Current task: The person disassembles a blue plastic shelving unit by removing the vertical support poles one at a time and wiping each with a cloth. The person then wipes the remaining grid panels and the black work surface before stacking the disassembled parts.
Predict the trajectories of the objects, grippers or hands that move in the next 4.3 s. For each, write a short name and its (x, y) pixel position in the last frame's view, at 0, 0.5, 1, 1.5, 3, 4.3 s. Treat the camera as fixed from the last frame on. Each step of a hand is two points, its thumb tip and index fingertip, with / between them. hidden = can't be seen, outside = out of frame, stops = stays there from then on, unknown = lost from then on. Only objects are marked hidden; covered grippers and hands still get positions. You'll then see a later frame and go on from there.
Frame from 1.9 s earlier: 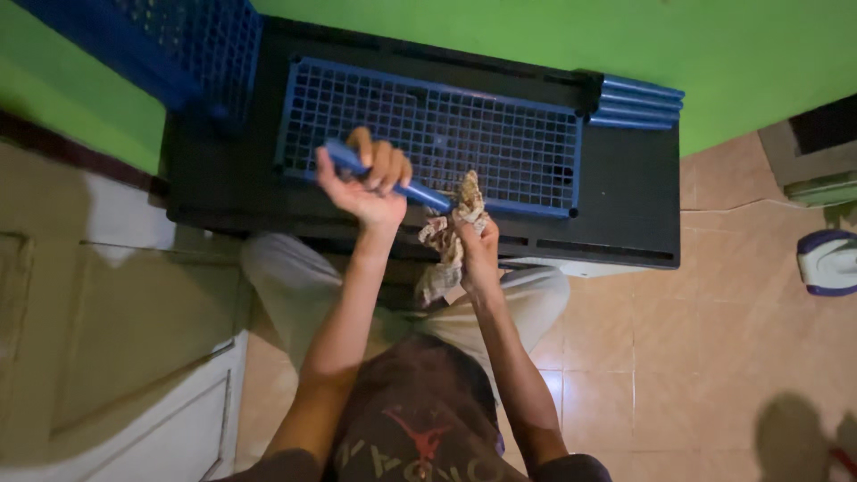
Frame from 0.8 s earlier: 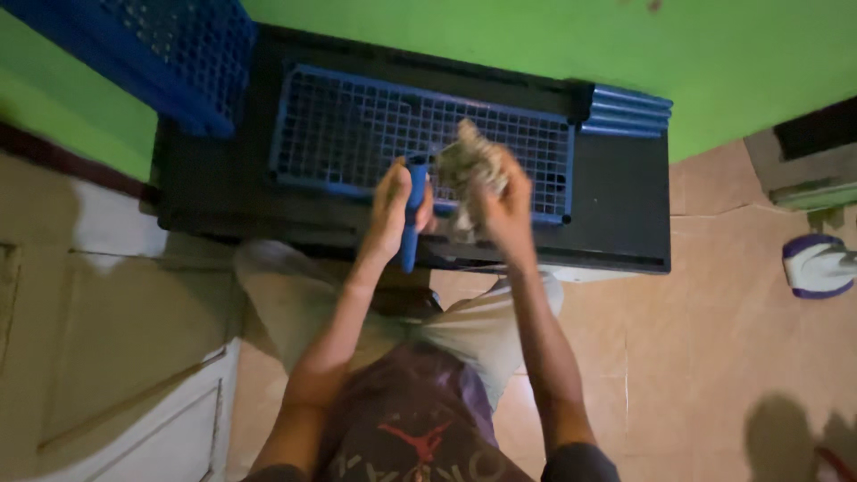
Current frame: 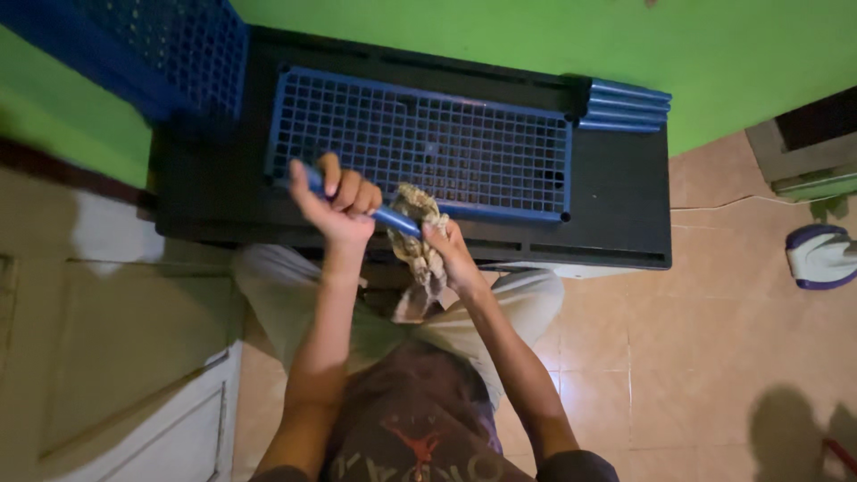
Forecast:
blue plastic pole: (368, 209) (382, 175) (640, 102) (643, 90) hidden hidden
beige checked cloth: (420, 248) (406, 130) (410, 128) (408, 130) (435, 145) (696, 182)
blue plastic grid panel: (420, 145) (420, 145) (420, 145) (420, 145) (450, 181) (474, 199)
left hand: (285, 165)/(327, 192) (343, 162)/(364, 157) (460, 178)/(450, 154) (449, 179)/(446, 155) (304, 70)/(303, 82) (277, 114)/(292, 110)
right hand: (423, 226)/(417, 222) (431, 164)/(424, 140) (639, 115)/(637, 93) (645, 95)/(639, 75) (437, 169)/(448, 126) (697, 173)/(703, 163)

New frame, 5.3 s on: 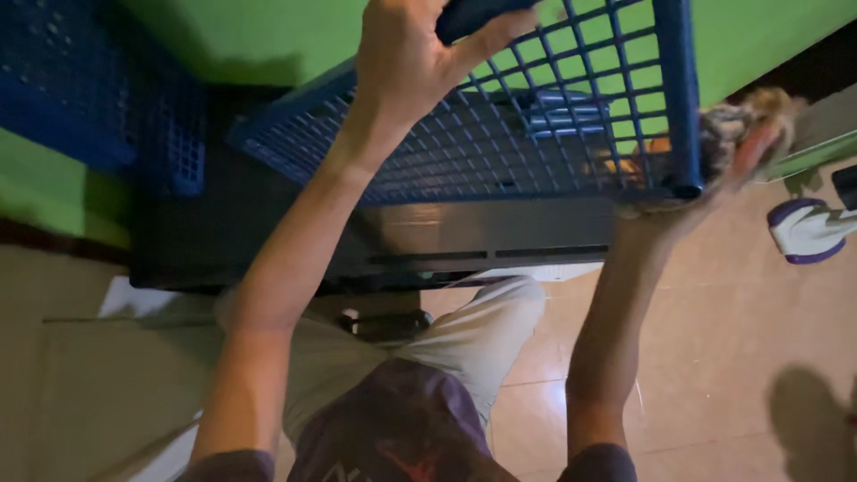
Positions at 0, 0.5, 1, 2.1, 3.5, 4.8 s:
beige checked cloth: (737, 134) (567, 125) (499, 214) (506, 247) (255, 247) (450, 173)
blue plastic grid panel: (495, 127) (446, 113) (398, 111) (401, 221) stops
left hand: (512, 49)/(477, 26) outside (196, 9)/(234, 8) (263, 188)/(252, 169) (246, 267)/(236, 259) (260, 261)/(250, 253)
right hand: (748, 159)/(729, 112) (538, 134)/(521, 132) (484, 224)/(493, 206) (511, 258)/(521, 237) (272, 259)/(242, 237) (465, 191)/(460, 168)

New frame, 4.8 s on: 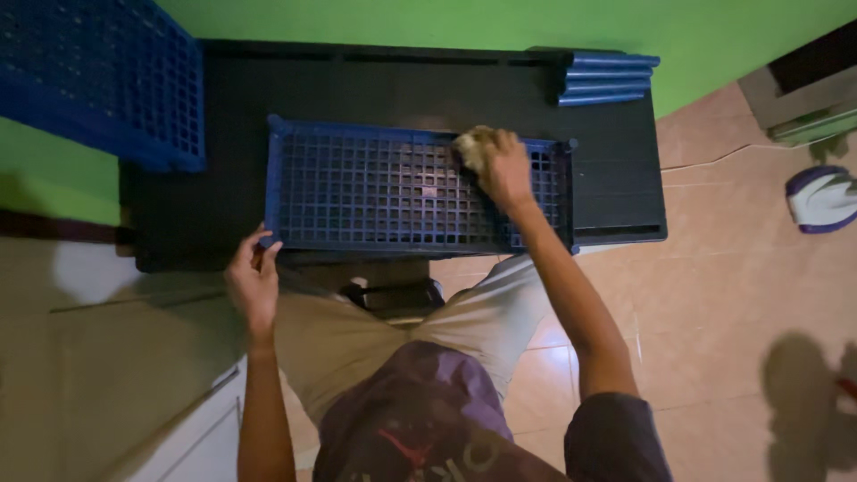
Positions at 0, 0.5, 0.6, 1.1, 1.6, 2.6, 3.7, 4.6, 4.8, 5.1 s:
beige checked cloth: (474, 149) (558, 175) (557, 176) (518, 188) (475, 200) (529, 191) (324, 76) (163, 254) (251, 184) (72, 243)
blue plastic grid panel: (419, 189) (410, 187) (405, 188) (395, 118) (235, 100) (122, 62) (100, 55) stops
left hand: (277, 241)/(267, 233) (263, 242)/(254, 228) (252, 240)/(240, 220) (282, 107)/(287, 88) (93, 65)/(83, 41) outside (229, 288)/(222, 279) (216, 269)/(175, 242) (263, 218)/(255, 180) (153, 237)/(129, 204)
right hand: (489, 168)/(485, 144) (558, 199)/(563, 191) (562, 196)/(569, 190) (520, 200)/(498, 192) (473, 201)/(471, 192) (522, 194)/(528, 183) (332, 91)/(325, 56) (204, 266)/(199, 241) (291, 202)/(297, 174) (395, 201)/(394, 189)

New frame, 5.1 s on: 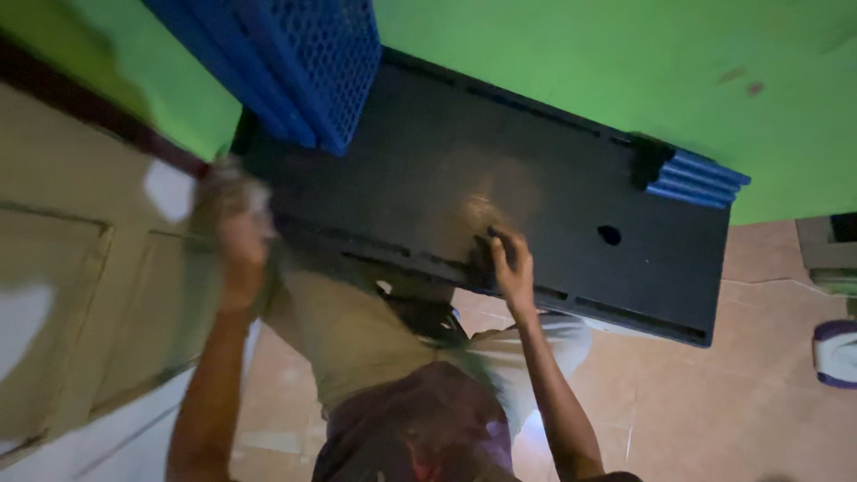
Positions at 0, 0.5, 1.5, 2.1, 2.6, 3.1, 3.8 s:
beige checked cloth: (234, 198) (412, 169) (726, 309) (514, 155) (508, 156) (508, 156) (569, 195)
blue plastic grid panel: (214, 67) (214, 67) (214, 67) (214, 67) (160, 38) (54, 214) (347, 169)
left hand: (283, 209)/(274, 175) (376, 222)/(379, 193) (392, 229)/(381, 206) (171, 115)/(142, 83) (196, 34)/(165, 24) (121, 321)/(78, 335) (350, 286)/(321, 264)
right hand: (493, 239)/(492, 227) (418, 198)/(409, 167) (714, 294)/(714, 288) (472, 169)/(497, 121) (252, 105)/(302, 22) (234, 79)/(273, 3) (584, 189)/(585, 188)

